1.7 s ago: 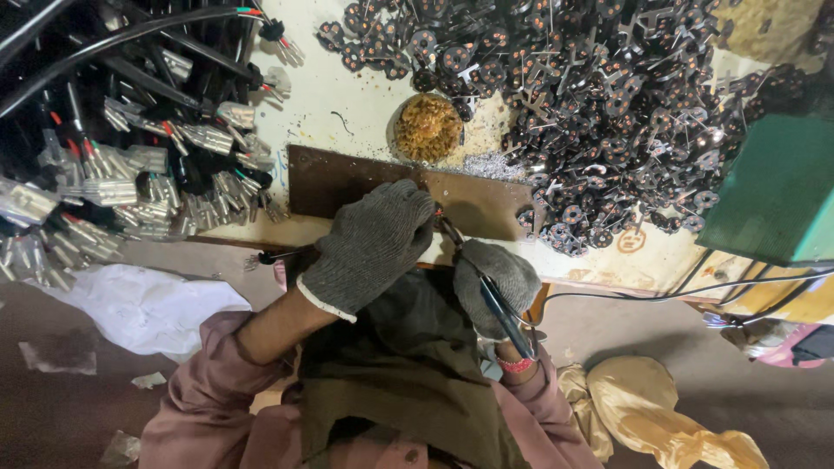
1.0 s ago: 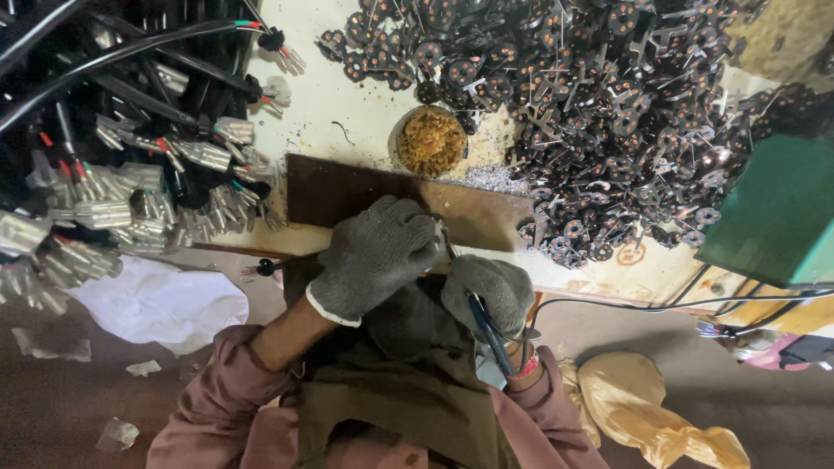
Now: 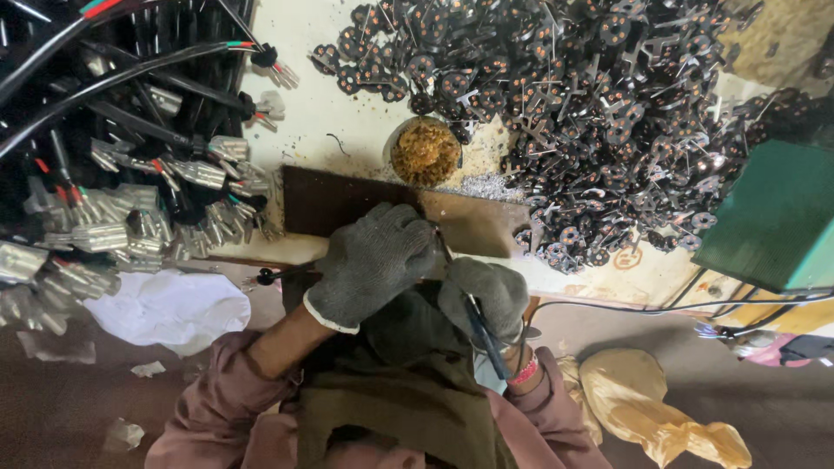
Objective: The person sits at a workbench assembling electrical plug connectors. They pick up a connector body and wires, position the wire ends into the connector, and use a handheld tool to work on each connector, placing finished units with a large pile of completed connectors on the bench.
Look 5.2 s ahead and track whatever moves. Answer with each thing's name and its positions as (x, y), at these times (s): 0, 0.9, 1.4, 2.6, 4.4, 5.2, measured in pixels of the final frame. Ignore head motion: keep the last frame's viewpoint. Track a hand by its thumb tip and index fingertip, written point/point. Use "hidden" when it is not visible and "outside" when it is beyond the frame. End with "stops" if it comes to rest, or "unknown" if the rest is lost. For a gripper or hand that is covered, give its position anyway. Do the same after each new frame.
blue-handled soldering iron: (473, 310) (553, 311) (528, 301) (513, 318) (509, 268) (524, 309)
black cable with colored wires: (291, 271) (279, 272) (266, 272) (290, 269) hidden hidden
small round black contact plate: (434, 228) (429, 229) (397, 218) (438, 235) hidden hidden
left hand: (432, 252)/(421, 243) (418, 247)/(412, 237) (389, 227)/(383, 226) (430, 245)/(423, 240) (140, 367)/(23, 364) (416, 266)/(413, 261)
right hand: (444, 283)/(457, 272) (515, 270)/(506, 256) (517, 246)/(540, 242) (504, 279)/(502, 273) (483, 229)/(492, 224) (468, 254)/(479, 244)

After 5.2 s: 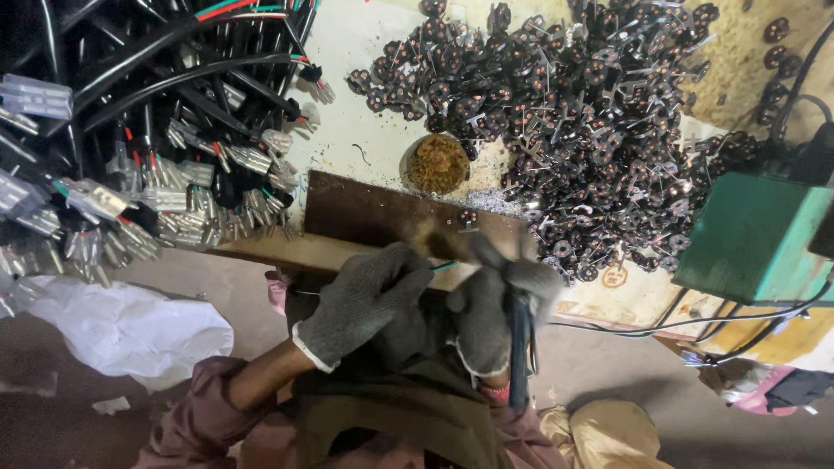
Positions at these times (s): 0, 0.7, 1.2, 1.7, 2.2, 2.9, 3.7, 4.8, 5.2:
blue-handled soldering iron: (520, 323) (495, 317) (482, 315) (498, 311) (490, 297) (482, 323) (469, 316) stops
black cable with colored wires: (433, 270) (421, 264) (421, 275) (428, 275) (402, 199) (303, 276) stops
small round black contact plate: (469, 219) (469, 219) (469, 219) (469, 219) (451, 232) (433, 233) stops
left hand: (419, 278)/(416, 275) (416, 289)/(420, 257) (414, 284)/(418, 271) (424, 278)/(419, 275) (400, 202)/(391, 198) (422, 246)/(414, 244) (429, 251)/(421, 245) (426, 253)/(417, 250) (425, 255)/(417, 253)
right hand: (468, 270)/(478, 262) (439, 286)/(484, 266) (438, 294)/(463, 267) (453, 277)/(493, 263) (454, 254)/(481, 241) (460, 299)/(469, 284) (446, 291)/(460, 279) stops

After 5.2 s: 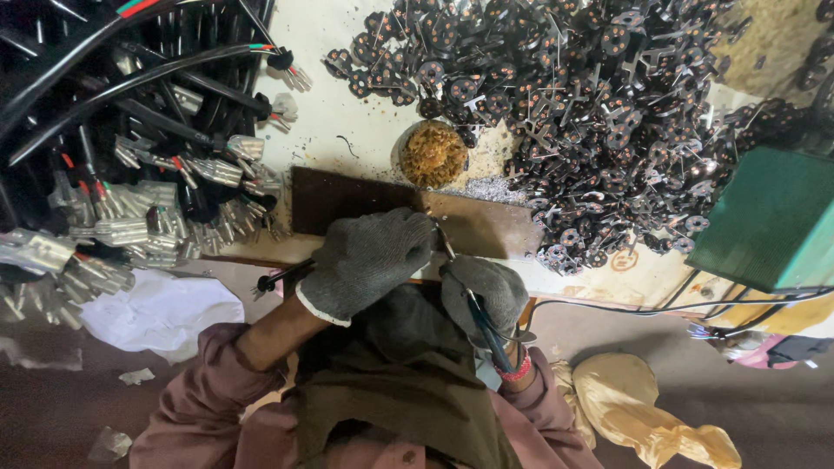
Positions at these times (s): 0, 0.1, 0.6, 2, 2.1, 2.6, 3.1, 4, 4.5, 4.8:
blue-handled soldering iron: (473, 302) (473, 302) (543, 347) (480, 290) (476, 291) (493, 294) (503, 282) (484, 297) (474, 282) (469, 280)
black cable with colored wires: (297, 270) (297, 270) (286, 271) (404, 237) (408, 245) (415, 249) (429, 247) (398, 236) (291, 270) (420, 227)
small round black contact plate: (434, 221) (434, 222) (416, 229) (427, 215) (422, 226) (428, 230) (435, 229) (391, 210) (431, 235) (433, 219)
left hand: (425, 240)/(416, 239) (425, 241)/(416, 239) (413, 244)/(413, 234) (418, 253)/(410, 230) (412, 261)/(418, 241) (417, 262)/(419, 254) (429, 259)/(433, 255) (398, 250)/(395, 240) (420, 249)/(421, 234) (422, 247)/(419, 228)
right hand: (446, 281)/(461, 270) (449, 279)/(462, 270) (504, 287)/(513, 272) (440, 266)/(465, 248) (442, 271)/(466, 250) (441, 262)/(480, 245) (452, 253)/(487, 239) (452, 256)/(471, 253) (445, 245)/(460, 231) (443, 250)/(457, 232)

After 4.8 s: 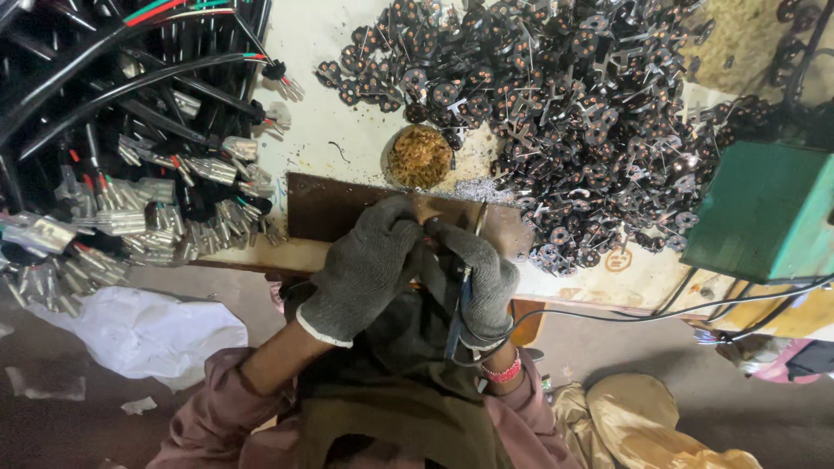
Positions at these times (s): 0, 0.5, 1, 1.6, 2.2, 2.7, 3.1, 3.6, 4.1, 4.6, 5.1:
blue-handled soldering iron: (464, 287) (467, 284) (472, 311) (470, 310) (474, 315) (465, 314) (463, 314) (486, 312) (518, 251) (511, 308) (510, 278)
black cable with colored wires: (414, 234) (419, 238) (421, 237) (422, 238) (424, 241) (423, 241) (423, 242) (422, 242) (282, 286) stops
small round black contact plate: (426, 227) (428, 228) (426, 234) (426, 234) (430, 240) (426, 237) (426, 239) (428, 240) (403, 228) stops
left hand: (416, 253)/(413, 235) (417, 245)/(412, 231) (420, 244)/(413, 235) (420, 250)/(414, 234) (417, 254)/(416, 236) (420, 251)/(414, 239) (421, 255)/(415, 243) (418, 250)/(415, 237) (396, 239)/(391, 230) (397, 234)/(390, 226) (399, 230)/(389, 228)
right hand: (438, 258)/(451, 239) (431, 253)/(447, 231) (450, 296)/(458, 279) (442, 290)/(453, 275) (443, 291)/(456, 278) (442, 285)/(455, 284) (437, 293)/(450, 283) (463, 289)/(471, 276) (497, 212)/(506, 208) (492, 253)/(510, 251) (479, 236)/(500, 219)

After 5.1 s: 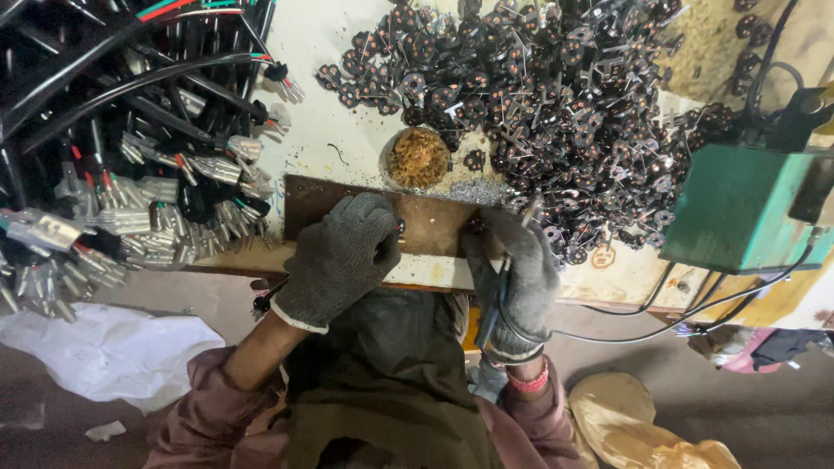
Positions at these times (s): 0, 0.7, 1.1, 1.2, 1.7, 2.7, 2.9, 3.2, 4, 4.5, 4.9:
blue-handled soldering iron: (503, 278) (486, 273) (508, 280) (536, 303) (501, 287) (503, 269) (502, 272) (499, 270) (460, 309) (508, 332) (484, 300)
black cable with colored wires: (276, 292) (273, 292) (272, 294) (272, 295) (305, 295) hidden hidden hidden hidden hidden hidden
black cable with colored wires: hidden hidden hidden hidden hidden hidden hidden hidden (410, 274) (393, 261) (416, 275)
small round black contact plate: (399, 227) (397, 227) (398, 227) (398, 227) (434, 238) hidden hidden hidden hidden hidden hidden
left hand: (392, 232)/(383, 231) (389, 237)/(382, 231) (388, 234)/(382, 229) (388, 237)/(383, 230) (428, 249)/(420, 236) (616, 123)/(685, 7) (326, 217)/(309, 164) outside (403, 307)/(413, 278) (387, 267)/(388, 254) (409, 289)/(409, 267)
right hand: (471, 237)/(493, 220) (483, 240)/(477, 217) (484, 240)/(500, 229) (510, 258)/(529, 246) (485, 269)/(491, 265) (482, 236)/(505, 228) (479, 236)/(503, 224) (475, 230)/(486, 220) (445, 256)/(442, 251) (472, 276)/(470, 256) (434, 276)/(469, 260)

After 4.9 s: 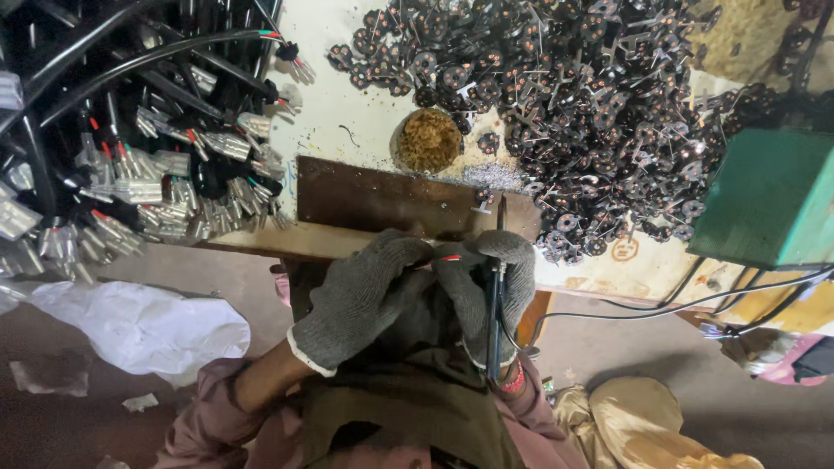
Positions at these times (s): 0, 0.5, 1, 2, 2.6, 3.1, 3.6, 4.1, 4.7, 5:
blue-handled soldering iron: (496, 289) (489, 297) (465, 303) (509, 288) (506, 270) (494, 267) (486, 301) (484, 304) (471, 303) (474, 301)
black cable with colored wires: (427, 262) (425, 234) (420, 255) (439, 262) (388, 180) (417, 211) (425, 215) stops
small round black contact plate: (483, 198) (483, 198) (483, 198) (483, 198) (468, 210) (434, 216) stops
left hand: (420, 275)/(421, 253) (410, 263)/(421, 232) (408, 269)/(412, 252) (432, 269)/(431, 264) (385, 185)/(377, 180) (411, 219)/(403, 218) (427, 228)/(415, 226) (423, 233)/(413, 230) (430, 244)/(422, 234) (430, 235)/(430, 224)
right hand: (446, 264)/(482, 248) (446, 258)/(480, 250) (434, 275)/(451, 249) (455, 267)/(498, 250) (461, 229)/(498, 220) (449, 266)/(474, 225) (462, 286)/(472, 268) (461, 292)/(471, 274) (449, 277)/(459, 267) (450, 278)/(461, 268)

